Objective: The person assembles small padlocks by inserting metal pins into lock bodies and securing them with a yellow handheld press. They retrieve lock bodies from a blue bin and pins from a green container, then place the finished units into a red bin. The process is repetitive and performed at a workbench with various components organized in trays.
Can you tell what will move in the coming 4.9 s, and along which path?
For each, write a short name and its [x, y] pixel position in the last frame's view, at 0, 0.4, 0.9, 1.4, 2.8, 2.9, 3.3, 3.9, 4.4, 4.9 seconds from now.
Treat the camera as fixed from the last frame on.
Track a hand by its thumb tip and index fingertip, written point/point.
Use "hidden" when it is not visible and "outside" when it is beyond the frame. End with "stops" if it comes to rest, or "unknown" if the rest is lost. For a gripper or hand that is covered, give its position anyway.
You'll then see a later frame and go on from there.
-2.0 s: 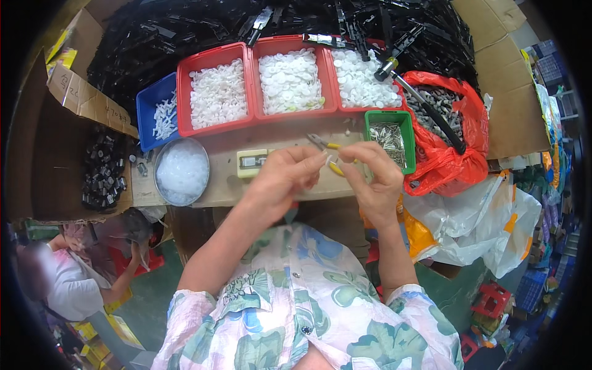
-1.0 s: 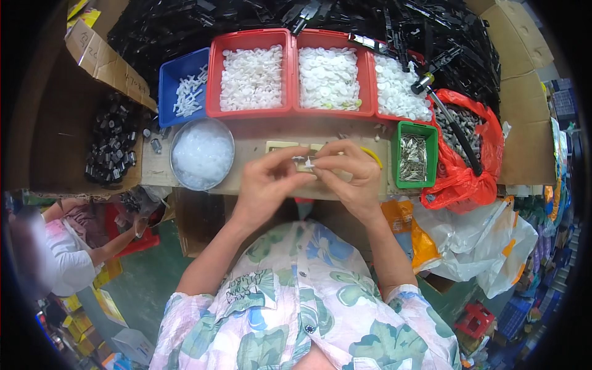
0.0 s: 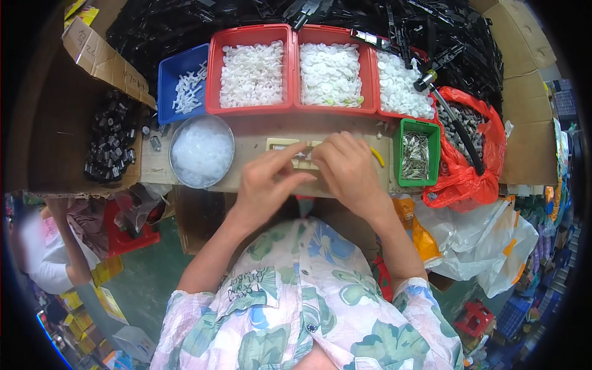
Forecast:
white plastic rod piece: hidden hidden hidden hidden hidden hidden [209, 69] [187, 87] [190, 119] [276, 138]
small grey plastic sleeve: hidden hidden hidden hidden hidden hidden [472, 121] [478, 119] [462, 119] [331, 145]
left hand: [308, 178]/[305, 150] [300, 182]/[303, 165] [296, 174]/[304, 160] [294, 174]/[302, 159] [207, 68]/[205, 60] [208, 69]/[205, 62] [210, 71]/[211, 67] [187, 91]/[184, 84] [187, 123]/[184, 116] [265, 141]/[258, 129]
right hand: [320, 163]/[321, 159] [322, 157]/[319, 154] [320, 158]/[315, 148] [322, 165]/[313, 153] [470, 128]/[470, 119] [469, 128]/[470, 119] [475, 123]/[475, 121] [479, 122]/[478, 120] [463, 123]/[462, 119] [338, 143]/[337, 136]

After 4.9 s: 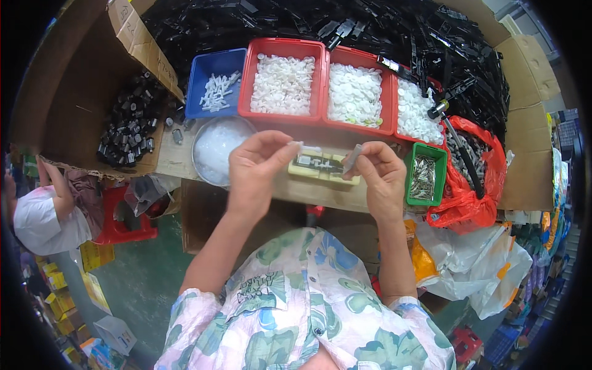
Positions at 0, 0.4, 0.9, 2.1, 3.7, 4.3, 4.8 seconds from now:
white plastic rod piece: [303, 147] [328, 154] [328, 167] [335, 172] [334, 168] stops
small grey plastic sleeve: [352, 159] [348, 170] [338, 170] [347, 172] [342, 169] [348, 169] [348, 168]
black plastic cover strip: hidden hidden hidden hidden hidden [431, 87] [393, 149]
left hand: [293, 148]/[287, 136] [317, 156]/[312, 144] [320, 168]/[317, 157] [324, 177]/[326, 162] [327, 170]/[330, 164] [327, 169]/[328, 160] [335, 149]/[336, 141]
right hand: [359, 158]/[358, 151] [355, 172]/[356, 166] [351, 173]/[351, 166] [359, 170]/[358, 169] [354, 171]/[361, 165] [423, 92]/[429, 93] [410, 163]/[407, 164]

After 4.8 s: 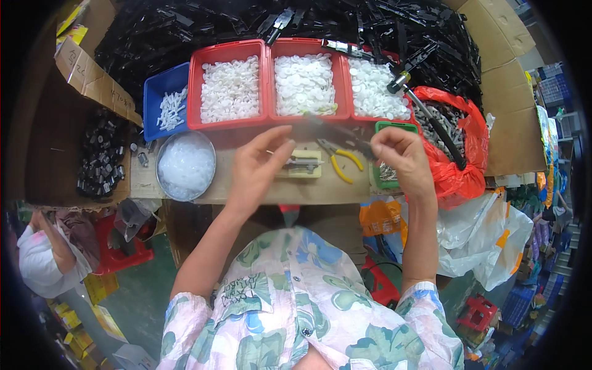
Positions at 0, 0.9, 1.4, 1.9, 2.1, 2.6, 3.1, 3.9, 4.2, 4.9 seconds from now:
small mallet with black handle: [428, 117] [428, 117] [428, 117] [427, 117] [422, 117] [361, 177] [338, 187] [313, 166] [321, 165] [390, 114]
black plastic cover strip: [344, 135] [271, 161] [278, 161] [282, 170] stops
left hand: [288, 145]/[290, 136] [237, 159]/[227, 138] [253, 166]/[244, 145] [304, 201]/[288, 151] [301, 198]/[287, 151] [301, 192]/[286, 149] [303, 195]/[288, 152] [306, 200]/[301, 171] [300, 200]/[296, 173] [284, 174]/[288, 153]
right hand: [372, 145]/[370, 147] [300, 171]/[302, 154] [298, 169]/[300, 151] [427, 112]/[430, 104] [421, 120]/[423, 111] [358, 184]/[356, 161] [346, 186]/[342, 163] [310, 175]/[301, 148] [315, 172]/[311, 147] [386, 118]/[388, 105]

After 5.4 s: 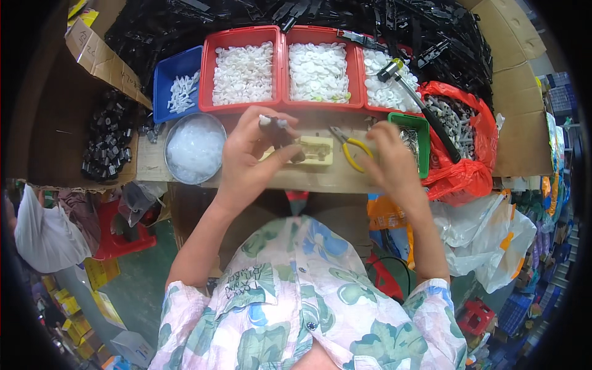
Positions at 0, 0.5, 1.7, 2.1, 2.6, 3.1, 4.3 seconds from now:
yellow-handled pliers: [350, 145] [351, 146] [322, 201] [349, 146] [345, 148] stops
black plastic cover strip: [280, 136] [274, 151] [267, 216] hidden hidden hidden hidden
black plastic housing with motor: [278, 132] [276, 146] [276, 208] hidden hidden hidden hidden
black plastic housing strip: hidden hidden hidden hidden hidden [217, 16] [292, 144]
small silver motor: hidden hidden hidden hidden hidden [151, 139] [166, 172]
left hand: [293, 149]/[293, 125] [286, 162]/[285, 143] [273, 203]/[276, 227] [197, 217]/[188, 215] [160, 142]/[154, 132] [161, 153]/[159, 135] [161, 181]/[161, 160]
right hand: [368, 151]/[374, 135] [363, 158]/[361, 151] [332, 212]/[326, 202] [359, 164]/[356, 151] [349, 153]/[352, 136] [224, 33]/[229, 22] [325, 158]/[313, 147]

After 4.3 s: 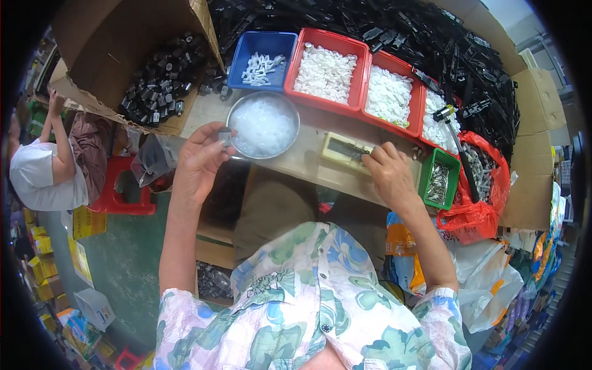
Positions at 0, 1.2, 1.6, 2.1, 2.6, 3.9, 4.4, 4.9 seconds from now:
small silver motor: [225, 138] [305, 160] [341, 181] [346, 186] [381, 228] hidden [378, 216] [336, 145]
left hand: [218, 144]/[221, 124] [299, 163]/[305, 146] [338, 185]/[338, 170] [345, 182]/[336, 180] [238, 192]/[244, 196] [239, 170]/[245, 176] [252, 182]/[255, 185] [289, 201]/[291, 195]
right hand: [374, 172]/[367, 159] [397, 216]/[399, 207] [348, 206]/[360, 189] [350, 198]/[357, 182] [380, 229]/[377, 225] [377, 217]/[375, 219] [377, 222]/[378, 213] [341, 154]/[345, 141]

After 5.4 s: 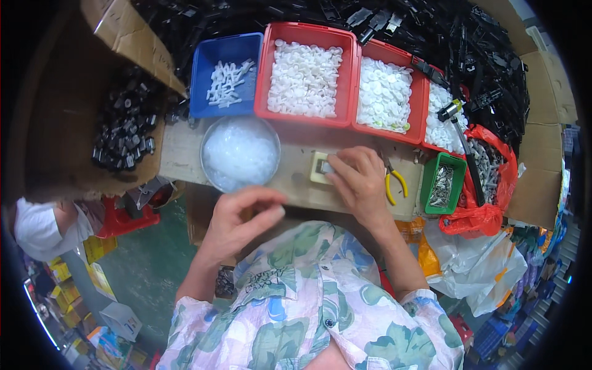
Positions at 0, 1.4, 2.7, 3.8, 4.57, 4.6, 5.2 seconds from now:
small white gear: hidden [281, 65] [356, 173] [336, 168] [333, 166] [333, 166] hidden
thin metal pin: hidden [439, 176] [361, 170] [341, 170] [337, 167] [338, 167] hidden
left hand: [277, 214]/[281, 200] [280, 81]/[279, 78] [347, 164]/[349, 167] [330, 190]/[330, 164] [331, 192]/[337, 174] [331, 192]/[337, 174] [348, 152]/[354, 139]
right hand: [331, 178]/[332, 160] [442, 179]/[444, 175] [363, 172]/[364, 166] [348, 172]/[351, 167] [346, 168]/[348, 163] [346, 168]/[348, 163] [440, 182]/[442, 177]

